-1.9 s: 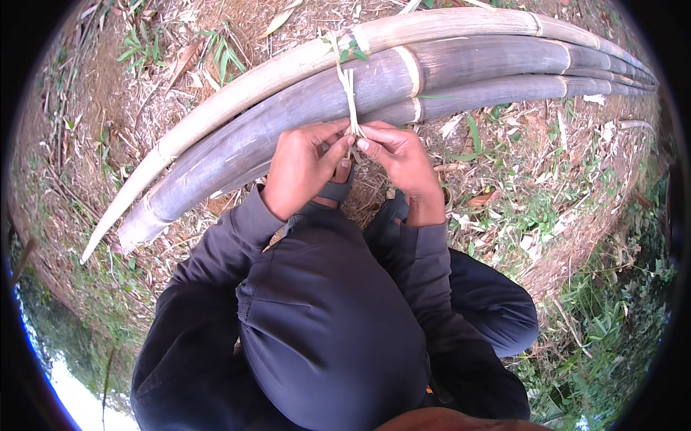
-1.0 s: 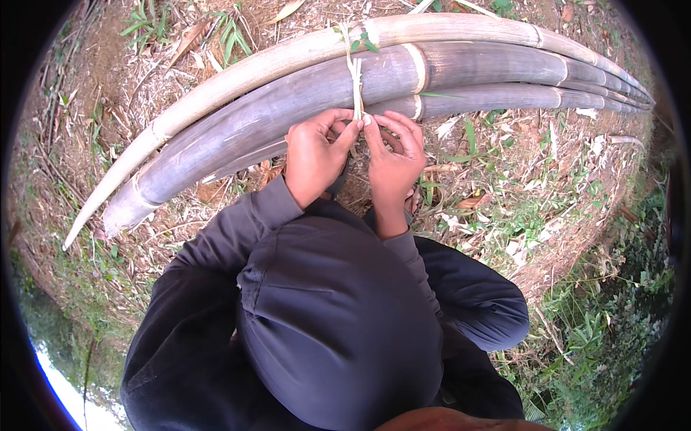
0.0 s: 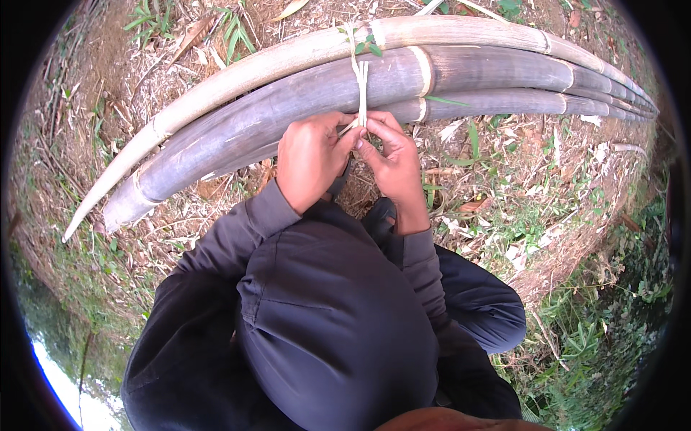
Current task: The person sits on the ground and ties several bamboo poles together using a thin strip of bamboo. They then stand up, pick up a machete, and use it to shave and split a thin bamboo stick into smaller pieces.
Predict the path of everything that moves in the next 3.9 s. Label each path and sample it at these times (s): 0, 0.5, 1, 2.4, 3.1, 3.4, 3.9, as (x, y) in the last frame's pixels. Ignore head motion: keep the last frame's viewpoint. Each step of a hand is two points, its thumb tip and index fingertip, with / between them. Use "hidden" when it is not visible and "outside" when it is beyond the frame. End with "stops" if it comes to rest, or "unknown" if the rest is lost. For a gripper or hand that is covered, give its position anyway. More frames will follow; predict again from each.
thin bamboo tying strip: (363, 97) (361, 98) (362, 97) (375, 80) (401, 101) (400, 103) (406, 106)
left hand: (355, 131)/(351, 116) (356, 138)/(346, 128) (355, 136)/(338, 137) (381, 155)/(377, 128) (386, 100)/(401, 86) (382, 106)/(399, 90) (367, 103)/(387, 98)
right hand: (358, 139)/(355, 121) (364, 131)/(362, 120) (368, 132)/(368, 113) (392, 128)/(385, 111) (401, 101)/(402, 97) (405, 105)/(403, 100) (403, 98)/(406, 106)

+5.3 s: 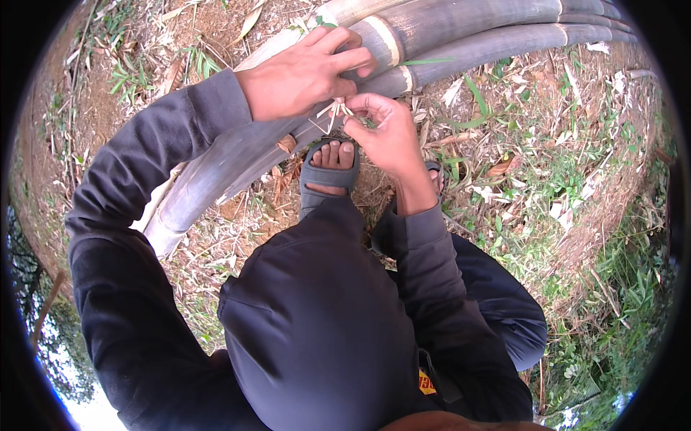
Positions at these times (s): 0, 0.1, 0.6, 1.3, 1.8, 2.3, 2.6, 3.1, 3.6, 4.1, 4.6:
thin bamboo tying strip: (338, 106) (336, 112) (346, 107) (335, 10) (335, 10) hidden hidden hidden hidden hidden hidden
left hand: (329, 97)/(343, 89) (321, 102)/(334, 95) (346, 97)/(349, 95) (244, 256)/(292, 219) (369, 140)/(317, 128) unknown
right hand: (343, 122)/(339, 107) (337, 130)/(330, 114) (349, 128)/(364, 101) (456, 57)/(438, 54) (425, 6)/(425, 20) (532, 327)/(530, 320) (532, 342)/(535, 333) unknown

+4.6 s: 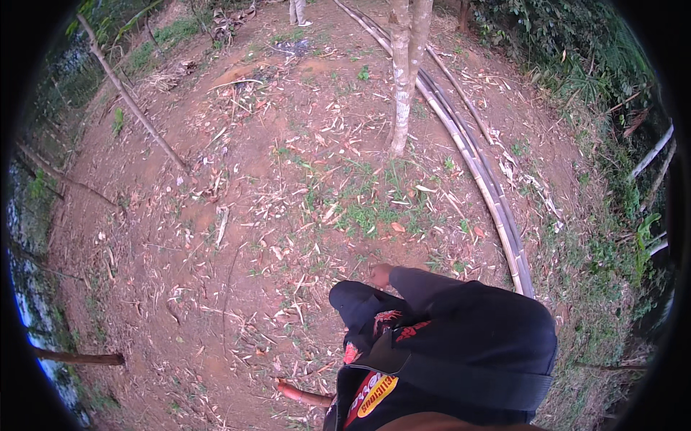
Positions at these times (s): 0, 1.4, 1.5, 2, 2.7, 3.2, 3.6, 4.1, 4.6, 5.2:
left hand: (319, 363)/(325, 362) (140, 266)/(144, 267) (133, 258)/(136, 260) (122, 224)/(123, 224) (81, 165)/(82, 165) (53, 140)/(53, 139) unknown
right hand: (371, 280)/(374, 280) (191, 202)/(196, 202) (183, 200)/(188, 201) (134, 149)/(136, 150) (134, 146)/(137, 147) (85, 112)/(85, 112) (73, 104)/(73, 105) (80, 132)/(81, 132) (88, 139)/(89, 139) (86, 140)/(86, 140)

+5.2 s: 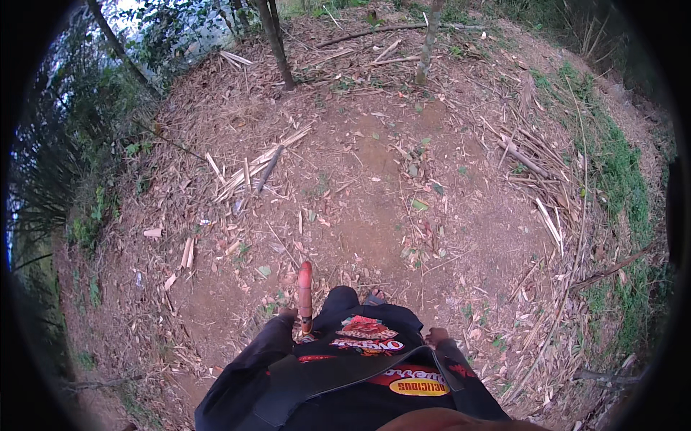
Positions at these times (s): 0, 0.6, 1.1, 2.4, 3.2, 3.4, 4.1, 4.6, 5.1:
long narrow bamboo strip: hidden hidden hidden (307, 28) (300, 48) (302, 44) (316, 12) outside (285, 1)
left hand: (298, 304)/(296, 307) (310, 175)/(308, 181) (304, 125)/(300, 132) (302, 39)/(300, 41) (301, 57)/(299, 57) (302, 52)/(301, 53) (321, 22)/(322, 23) outside (272, 18)/(273, 19)
right hand: (428, 324)/(427, 326) (416, 186)/(416, 190) (408, 141)/(407, 145) (337, 34)/(342, 36) (320, 34)/(326, 35) (321, 36)/(326, 37) (337, 30)/(339, 32) (353, 7)/(353, 10) (339, 8)/(343, 10)

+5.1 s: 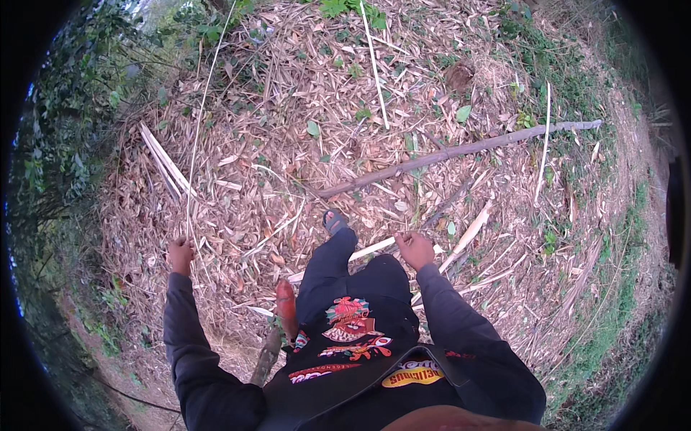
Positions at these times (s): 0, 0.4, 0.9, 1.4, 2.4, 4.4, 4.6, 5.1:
long narrow bamboo strip: (200, 121) (230, 131) (243, 113) (231, 142) outside (285, 24) stops
wide flat bamboo slat: (375, 62) (375, 62) (375, 62) (368, 68) outside outside outside (373, 24)
machete with reddish handle: (287, 310) (287, 310) (287, 310) (287, 310) (287, 310) (323, 203) (321, 193) (351, 165)
left hand: (187, 242)/(189, 241) (215, 251)/(216, 249) (242, 262)/(239, 260) (262, 261)/(259, 260) (297, 58)/(299, 67) (378, 176)/(377, 172) (388, 192)/(381, 178) (394, 198)/(387, 181)
right hand: (400, 235)/(409, 243) (419, 245)/(424, 253) (404, 125)/(408, 131) (381, 125)/(391, 124) (317, 58)/(327, 61) (372, 160)/(365, 155) (372, 142)/(360, 144) (364, 82)/(344, 63)

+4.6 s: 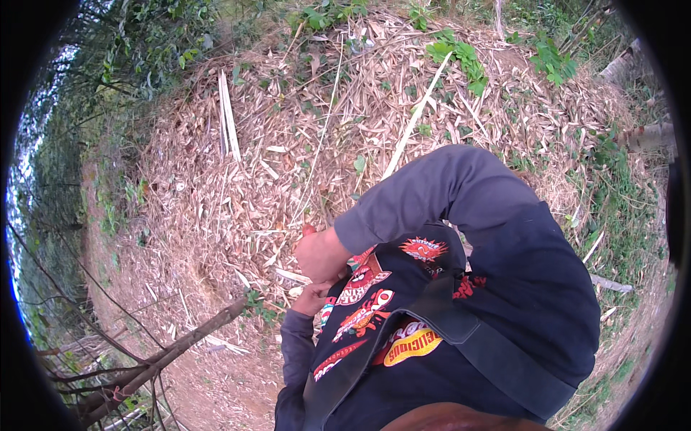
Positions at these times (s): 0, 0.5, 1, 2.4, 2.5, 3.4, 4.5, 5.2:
wide flat bamboo slat: (408, 131) (356, 212) (314, 194) (243, 349) (255, 368) hidden (289, 415) outside
machete with reddish handle: (313, 248) (315, 261) (339, 122) (279, 241) (281, 255) (278, 370) outside outside
left hand: (337, 297)/(339, 284) (339, 303)/(343, 288) (287, 271)/(294, 279) (338, 369)/(340, 363) (348, 377)/(349, 373) (296, 380)/(299, 379) outside outside
right hand: (334, 268)/(327, 263) (329, 246)/(321, 223) (379, 131)/(399, 133) (304, 233)/(317, 231) (303, 241)/(316, 238) (285, 370)/(282, 366) outside outside

